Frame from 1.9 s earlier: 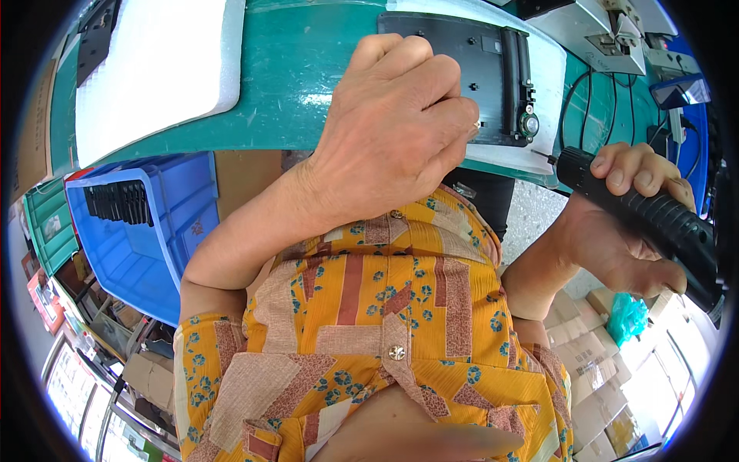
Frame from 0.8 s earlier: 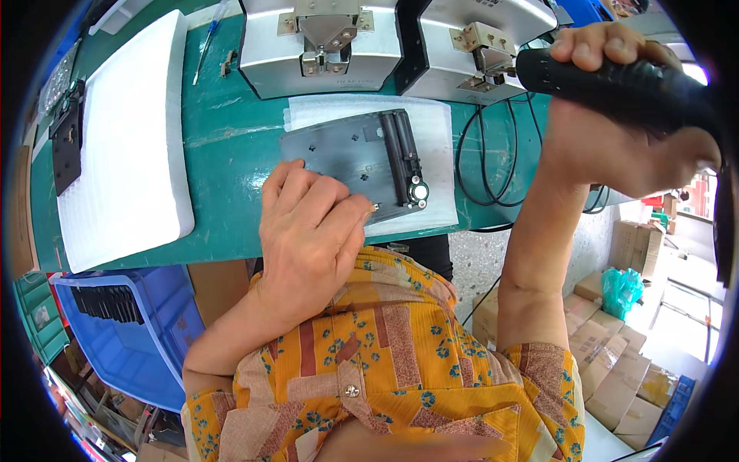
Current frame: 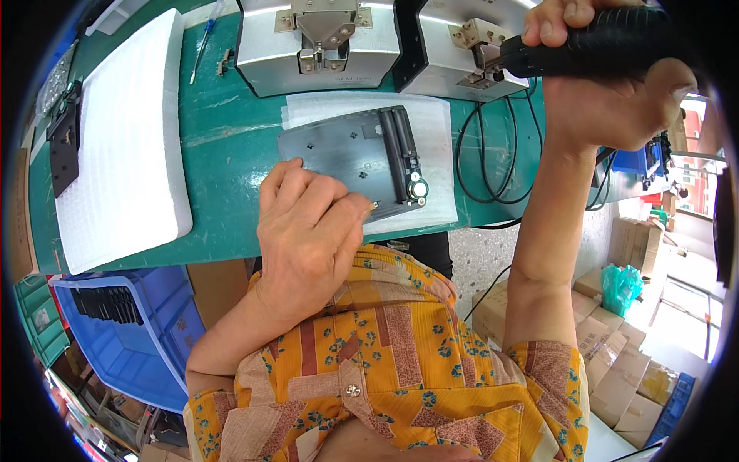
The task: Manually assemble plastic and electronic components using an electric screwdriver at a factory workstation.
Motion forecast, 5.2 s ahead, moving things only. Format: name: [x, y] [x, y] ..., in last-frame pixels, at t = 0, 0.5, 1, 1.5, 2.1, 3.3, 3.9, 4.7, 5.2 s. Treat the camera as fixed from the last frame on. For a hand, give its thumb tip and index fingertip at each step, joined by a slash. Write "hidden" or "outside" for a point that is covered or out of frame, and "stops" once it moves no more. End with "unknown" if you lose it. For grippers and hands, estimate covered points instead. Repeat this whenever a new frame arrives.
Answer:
black electric screwdriver: [600, 49] [602, 51] [603, 52] [604, 142] [554, 181] [493, 194] [488, 207] [490, 172] [485, 180]
black plastic plate assembly: [353, 163] [353, 162] [352, 162] [351, 163] [353, 163] [353, 157] [359, 155] [357, 152] [354, 145]
left hand: [355, 216]/[359, 206] [354, 216]/[359, 204] [356, 213]/[359, 203] [355, 206]/[357, 200] [361, 203]/[363, 199] [362, 204]/[367, 196] [367, 212]/[373, 199] [372, 196]/[377, 187] [367, 193]/[373, 184]

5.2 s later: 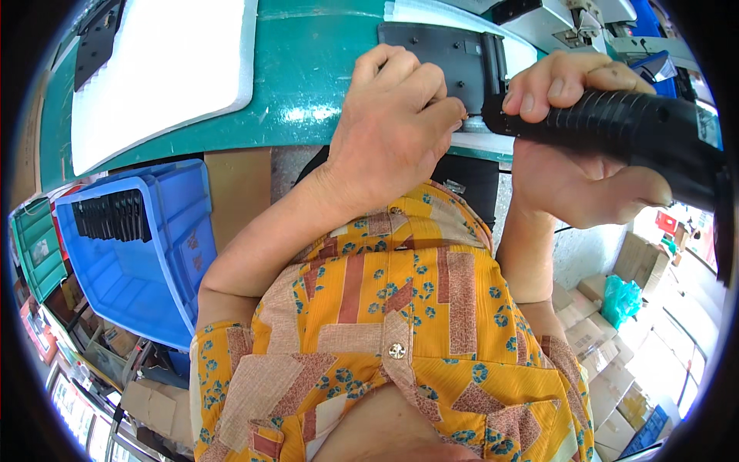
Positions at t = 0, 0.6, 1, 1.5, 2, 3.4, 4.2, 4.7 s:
black electric screwdriver: [612, 127] [578, 98] [632, 151] [619, 167] [678, 170] hidden [619, 164] [597, 139]
black plastic plate assembly: [443, 69] [439, 46] [424, 41] [408, 53] [425, 74] [439, 90] [438, 84] [431, 84]
left hand: [445, 123]/[458, 113] [441, 107]/[449, 96] [412, 70]/[431, 60] [380, 94]/[419, 84] [404, 143]/[433, 121] [427, 145]/[441, 132] [415, 141]/[432, 96] [418, 145]/[424, 97]
right hand: [652, 267]/[598, 80] [496, 128]/[507, 59] [648, 184]/[635, 107] [628, 243]/[616, 121] [699, 265]/[701, 151] unknown

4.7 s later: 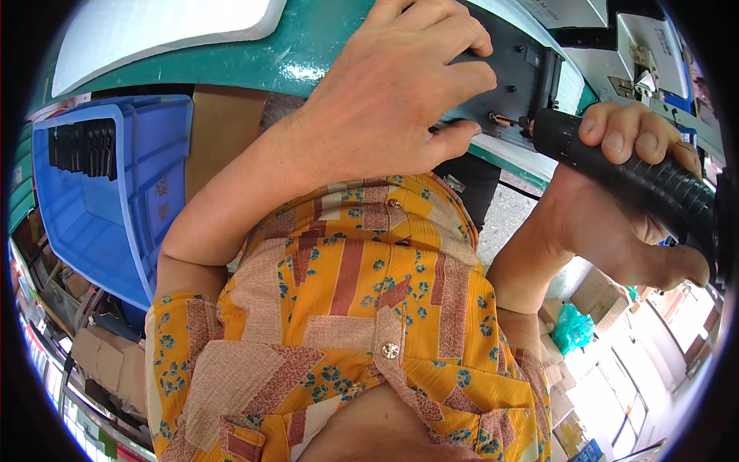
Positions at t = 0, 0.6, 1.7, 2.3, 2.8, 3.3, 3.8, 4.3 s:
black electric screwdriver: [635, 179] [632, 176] [652, 255] [661, 236] [643, 171] [645, 175] [653, 171] [650, 162]
black plastic plate assembly: [497, 72] [501, 74] [510, 78] [502, 74] [514, 83] [539, 96] [352, 312] [76, 230]
left hand: [460, 127]/[488, 81] [467, 130]/[490, 85] [471, 139]/[486, 101] [465, 102]/[493, 59] [476, 104]/[491, 28] [507, 90]/[515, 38] [293, 223]/[261, 252] [64, 248]/[55, 248]
right hand: [680, 325]/[691, 171] [668, 345]/[690, 179] [614, 421]/[700, 194] [664, 332]/[699, 218] [676, 214]/[659, 151] [679, 192]/[657, 138] [686, 174]/[668, 141] [692, 177]/[674, 139]

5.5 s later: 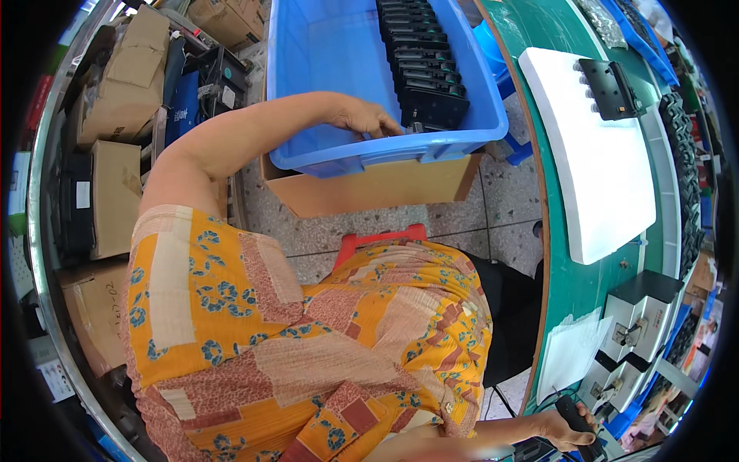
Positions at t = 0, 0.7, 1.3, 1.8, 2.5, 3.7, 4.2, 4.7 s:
black plastic plate assembly: [418, 128] [426, 129] [438, 123] [441, 131] [433, 132] [433, 114] [430, 117] [430, 121]
left hand: [383, 149]/[404, 145] [428, 135]/[431, 134] [427, 122]/[439, 116] [433, 117]/[443, 127] [421, 142]/[444, 136] [421, 109]/[426, 99] [421, 113]/[422, 97] [419, 109]/[420, 99]

